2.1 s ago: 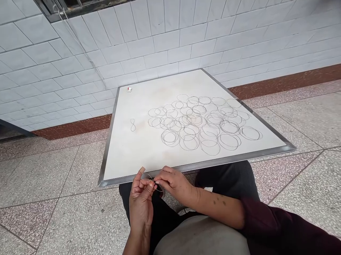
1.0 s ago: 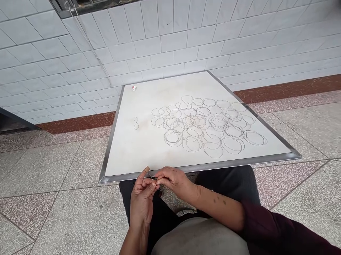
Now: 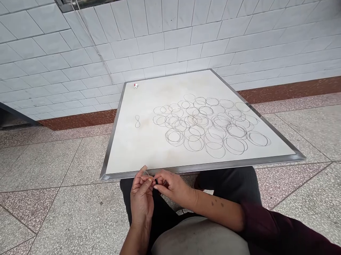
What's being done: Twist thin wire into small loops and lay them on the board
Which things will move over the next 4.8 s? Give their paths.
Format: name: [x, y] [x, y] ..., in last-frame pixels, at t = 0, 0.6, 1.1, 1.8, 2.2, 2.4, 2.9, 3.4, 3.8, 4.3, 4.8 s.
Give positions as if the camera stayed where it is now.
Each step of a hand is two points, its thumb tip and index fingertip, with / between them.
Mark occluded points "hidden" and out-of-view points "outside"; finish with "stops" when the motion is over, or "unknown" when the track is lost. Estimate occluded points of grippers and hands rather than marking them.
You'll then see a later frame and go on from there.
thin wire figure-eight loop: [153, 180] [154, 179] [154, 178] [155, 177] [155, 177] [154, 177] [164, 189] [164, 190] [162, 187] [160, 181] [158, 181]
left hand: [151, 177]/[145, 167] [153, 176]/[147, 167] [154, 176]/[148, 169] [155, 175]/[149, 168] [155, 175]/[148, 166] [154, 174]/[146, 164] [164, 184]/[157, 165] [166, 184]/[159, 166] [164, 184]/[161, 167] [159, 179]/[153, 169] [156, 177]/[151, 168]
right hand: [157, 188]/[155, 184] [157, 184]/[155, 182] [158, 185]/[154, 179] [158, 183]/[156, 181] [158, 181]/[157, 181] [157, 187]/[157, 178] [163, 182]/[160, 180] [164, 186]/[163, 185] [162, 183]/[162, 184] [162, 175]/[163, 176] [162, 177]/[162, 179]

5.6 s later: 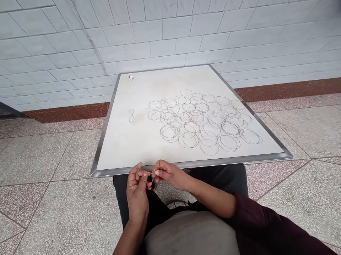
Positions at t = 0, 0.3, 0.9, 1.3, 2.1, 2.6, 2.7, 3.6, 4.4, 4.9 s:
thin wire figure-eight loop: [150, 174] [150, 174] [152, 175] [157, 174] [156, 176] [153, 178] [153, 178] [152, 180] [152, 178] [149, 173]
left hand: [146, 171]/[141, 164] [147, 170]/[142, 164] [146, 171]/[144, 165] [152, 176]/[147, 164] [157, 174]/[152, 166] [153, 175]/[149, 167] [153, 175]/[149, 167] [153, 175]/[148, 168] [154, 179]/[148, 169] [146, 174]/[144, 168]
right hand: [153, 172]/[155, 175] [152, 171]/[155, 174] [154, 171]/[157, 173] [158, 168]/[160, 170] [158, 181]/[160, 180] [158, 181]/[156, 181] [157, 182]/[156, 181] [155, 182]/[155, 181] [154, 173]/[154, 175] [151, 165]/[152, 168]

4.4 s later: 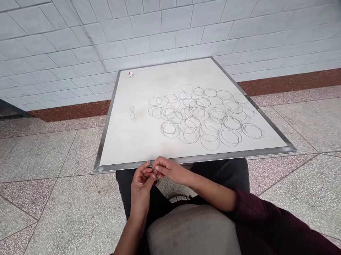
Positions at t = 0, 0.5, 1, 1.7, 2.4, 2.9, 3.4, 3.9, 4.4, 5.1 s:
thin wire figure-eight loop: [153, 172] [149, 168] [133, 143] [125, 130] [118, 119] [118, 120] [120, 129] [129, 138] [133, 143] [134, 152]
left hand: [154, 173]/[149, 164] [146, 169]/[144, 163] [129, 142]/[128, 139] unknown
right hand: [155, 168]/[154, 170] [152, 160]/[152, 163] [142, 138]/[140, 137] [142, 143]/[139, 141] [142, 144]/[140, 142] [141, 145]/[139, 144] [127, 127]/[121, 124] [133, 143]/[130, 137] [134, 147]/[135, 143] [138, 152]/[140, 153]

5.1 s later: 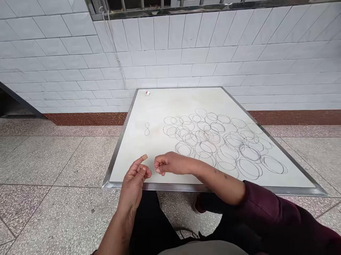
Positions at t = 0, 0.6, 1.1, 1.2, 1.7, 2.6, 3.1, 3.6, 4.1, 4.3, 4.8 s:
thin wire figure-eight loop: [152, 171] [152, 174] [152, 173] [152, 174] [151, 174] [149, 176] [145, 178] [151, 180] [157, 186] [157, 186] [160, 189]
left hand: [146, 165]/[146, 156] [146, 172]/[140, 162] [148, 174]/[141, 163] [148, 175]/[140, 164] [148, 174]/[140, 164] [146, 176]/[141, 168] [142, 178]/[136, 171] [149, 182]/[142, 175] [156, 186]/[149, 175] [158, 187]/[151, 176] [161, 187]/[154, 176]
right hand: [158, 172]/[159, 172] [160, 175]/[159, 176] [160, 174]/[160, 175] [159, 175]/[160, 175] [157, 176]/[158, 176] [149, 168]/[153, 175] [153, 182]/[152, 164] [157, 181]/[154, 169] [159, 185]/[155, 176] [158, 186]/[155, 178] [161, 187]/[150, 180]

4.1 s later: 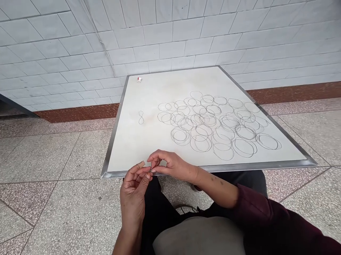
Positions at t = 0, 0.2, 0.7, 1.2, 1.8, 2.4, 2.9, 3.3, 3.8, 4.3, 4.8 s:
thin wire figure-eight loop: [151, 173] [152, 173] [155, 175] [155, 177] [154, 175] [156, 174] [157, 172] [159, 172] [159, 171] [157, 172] [156, 172]
left hand: [150, 173]/[143, 163] [152, 173]/[145, 164] [155, 174]/[149, 164] [156, 174]/[151, 163] [152, 171]/[145, 161] [153, 171]/[145, 161] [154, 170]/[148, 162] [155, 170]/[148, 162] [156, 170]/[147, 161] [154, 169]/[145, 161] [154, 170]/[144, 161]
right hand: [153, 171]/[149, 163] [152, 172]/[148, 165] [155, 174]/[143, 167] [157, 175]/[147, 163] [155, 170]/[149, 165] [155, 168]/[151, 164] [159, 166]/[153, 165] [160, 166]/[152, 164] [157, 166]/[153, 165] [160, 161]/[155, 159] [158, 167]/[155, 162]

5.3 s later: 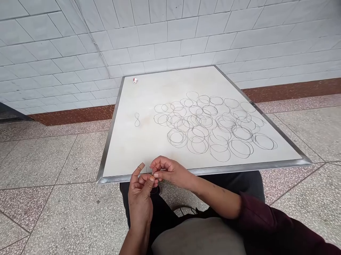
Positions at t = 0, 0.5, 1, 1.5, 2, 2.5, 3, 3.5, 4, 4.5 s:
thin wire figure-eight loop: [152, 178] [153, 178] [135, 152] [130, 138] [125, 127] stops
left hand: [153, 176]/[143, 165] [154, 177]/[144, 164] [136, 151]/[127, 145] unknown
right hand: [154, 176]/[151, 169] [154, 175]/[153, 169] [158, 170]/[156, 169] [159, 171]/[157, 171] [159, 171]/[157, 172] [160, 172]/[157, 173] [160, 173]/[158, 174] [159, 172]/[159, 175] [156, 172]/[158, 175] [156, 171]/[157, 174]

